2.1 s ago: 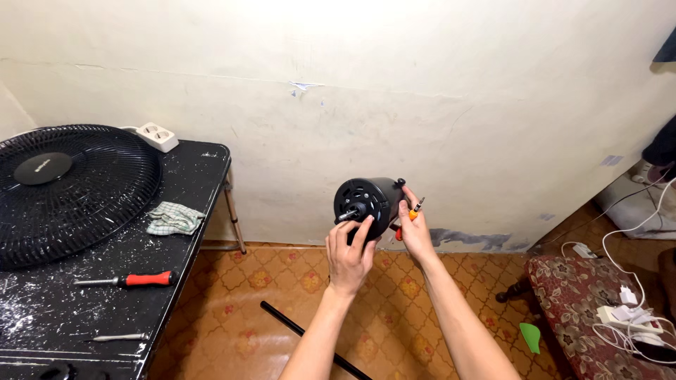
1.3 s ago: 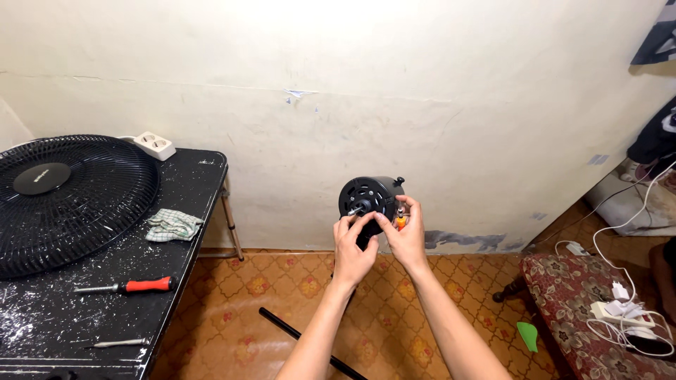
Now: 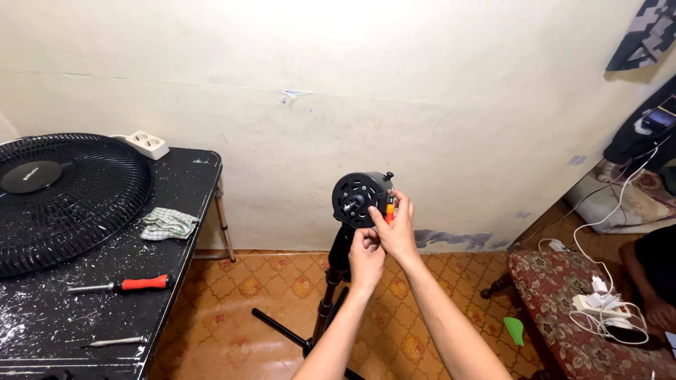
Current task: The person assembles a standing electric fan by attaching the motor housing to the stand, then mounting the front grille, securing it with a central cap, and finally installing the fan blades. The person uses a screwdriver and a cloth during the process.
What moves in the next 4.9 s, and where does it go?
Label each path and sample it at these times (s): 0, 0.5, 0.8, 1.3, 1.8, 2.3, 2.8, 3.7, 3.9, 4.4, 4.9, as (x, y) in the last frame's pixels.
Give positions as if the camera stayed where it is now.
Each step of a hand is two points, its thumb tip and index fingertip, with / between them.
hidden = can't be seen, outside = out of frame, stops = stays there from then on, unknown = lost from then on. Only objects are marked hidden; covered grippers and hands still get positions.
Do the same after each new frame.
orange and yellow screwdriver: (390, 212) (355, 244) (330, 240) (329, 231) (337, 227) (344, 223) (345, 222) (347, 222) stops
left hand: (385, 237)/(377, 233) (342, 252)/(344, 245) (306, 237)/(318, 233) (331, 231)/(324, 227) (346, 226)/(333, 222) (353, 221)/(340, 217) (356, 220)/(343, 216) (359, 223)/(346, 215) (362, 222)/(347, 216) stops
right hand: (372, 209)/(393, 190) (372, 209)/(390, 188) (369, 212)/(382, 182) (369, 214)/(386, 182) (372, 212)/(387, 183) (375, 211)/(388, 185) (373, 216)/(389, 184) (372, 215)/(389, 183) (372, 215)/(389, 184) (372, 219)/(393, 189) (368, 216)/(369, 208)

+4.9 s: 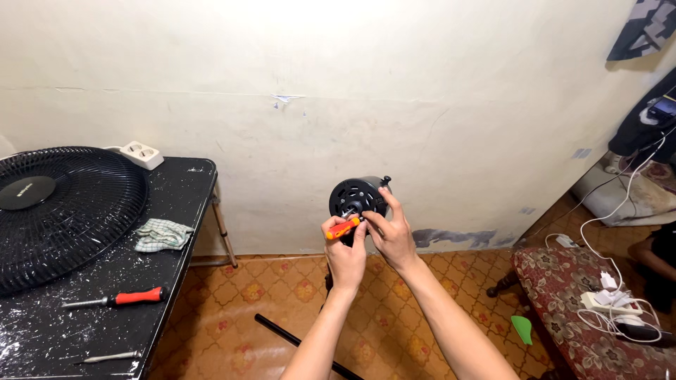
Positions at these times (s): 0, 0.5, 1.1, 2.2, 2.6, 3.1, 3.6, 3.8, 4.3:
left hand: (362, 224)/(344, 221) (341, 232)/(330, 224) (339, 231)/(340, 217) (342, 232)/(335, 219) (348, 231)/(338, 229) (349, 229)/(343, 226) (352, 228)/(344, 225) (355, 226)/(342, 219) (347, 219)/(332, 245)
right hand: (365, 221)/(366, 213) (379, 225)/(388, 190) (387, 195)/(384, 180) (384, 196)/(383, 183) (385, 196)/(385, 183) (371, 210)/(386, 181) (362, 231)/(364, 214) (367, 223)/(366, 214) (364, 227)/(403, 179)

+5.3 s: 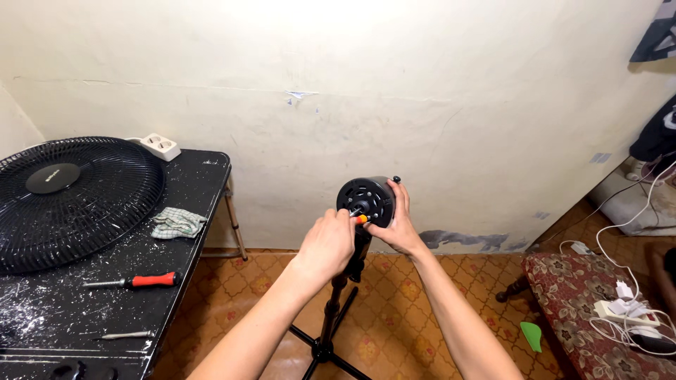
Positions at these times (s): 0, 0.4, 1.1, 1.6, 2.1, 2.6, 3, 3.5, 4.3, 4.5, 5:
orange and yellow screwdriver: (359, 220) (355, 223) (360, 221) (357, 222) (360, 222) (364, 222) (358, 223) (357, 226) (352, 228) (350, 232) (346, 235)
black fan motor housing: (368, 204) (365, 204) (369, 204) (370, 204) (369, 206) (371, 208) (369, 208) (369, 210) (367, 212) (365, 213) (361, 216)
left hand: (355, 220)/(344, 222) (356, 225)/(342, 239) (358, 223)/(343, 228) (357, 215)/(343, 229) (358, 220)/(349, 241) (365, 227)/(348, 233) (350, 221)/(335, 228) (355, 224)/(351, 244) (346, 219)/(332, 235) (345, 225)/(339, 248) (349, 232)/(333, 251)
right hand: (367, 228)/(391, 180) (365, 229)/(389, 181) (368, 225)/(405, 181) (362, 226)/(361, 215) (403, 194)/(421, 182) (399, 190)/(397, 185) (398, 191)/(402, 187) (396, 194)/(400, 189) (395, 197)/(402, 192) (393, 199)/(402, 192) (387, 202)/(396, 195)

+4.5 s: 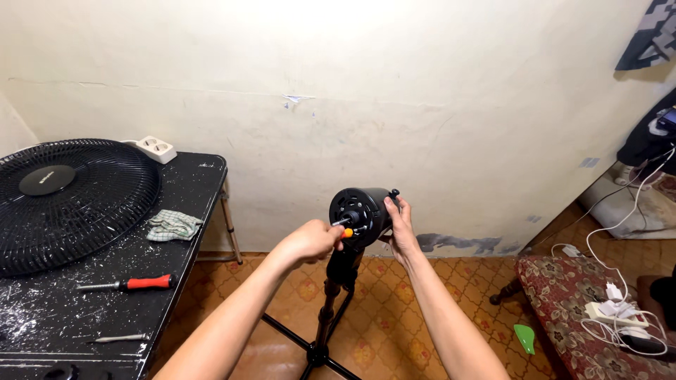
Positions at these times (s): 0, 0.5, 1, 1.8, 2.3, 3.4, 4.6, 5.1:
left hand: (341, 227)/(335, 249) (345, 234)/(330, 252) (336, 229)/(323, 245) (342, 235)/(339, 255) (346, 238)/(328, 244) (344, 243)/(324, 244) (341, 239)/(326, 246) (345, 245)/(334, 243)
right hand: (389, 201)/(397, 195) (382, 204)/(391, 198) (383, 203)/(393, 198) (385, 204)/(394, 199) (386, 205)/(396, 200) (386, 201)/(383, 192) (394, 199)/(385, 190) (388, 197)/(379, 193)

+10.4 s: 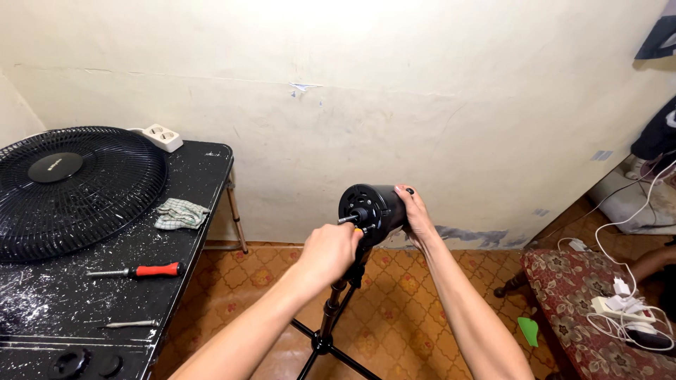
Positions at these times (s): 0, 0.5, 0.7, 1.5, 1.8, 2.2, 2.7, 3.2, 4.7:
orange and yellow screwdriver: (358, 231) (356, 233) (355, 231) (357, 232) (357, 236) (363, 234) (357, 237) (356, 232) (283, 215)
left hand: (359, 232)/(350, 240) (353, 231)/(344, 250) (353, 230)/(350, 249) (359, 237)/(346, 237) (355, 231)/(353, 251) (350, 247)/(348, 239) (354, 235)/(349, 252) (353, 237)/(338, 235) (281, 227)/(274, 223)
right hand: (399, 187)/(394, 187) (400, 188)/(394, 188) (401, 188)/(393, 186) (399, 189)/(391, 187) (401, 189)/(393, 188) (398, 190)/(391, 188) (399, 189)/(394, 190) (394, 190)/(393, 190) (384, 205)/(396, 183)

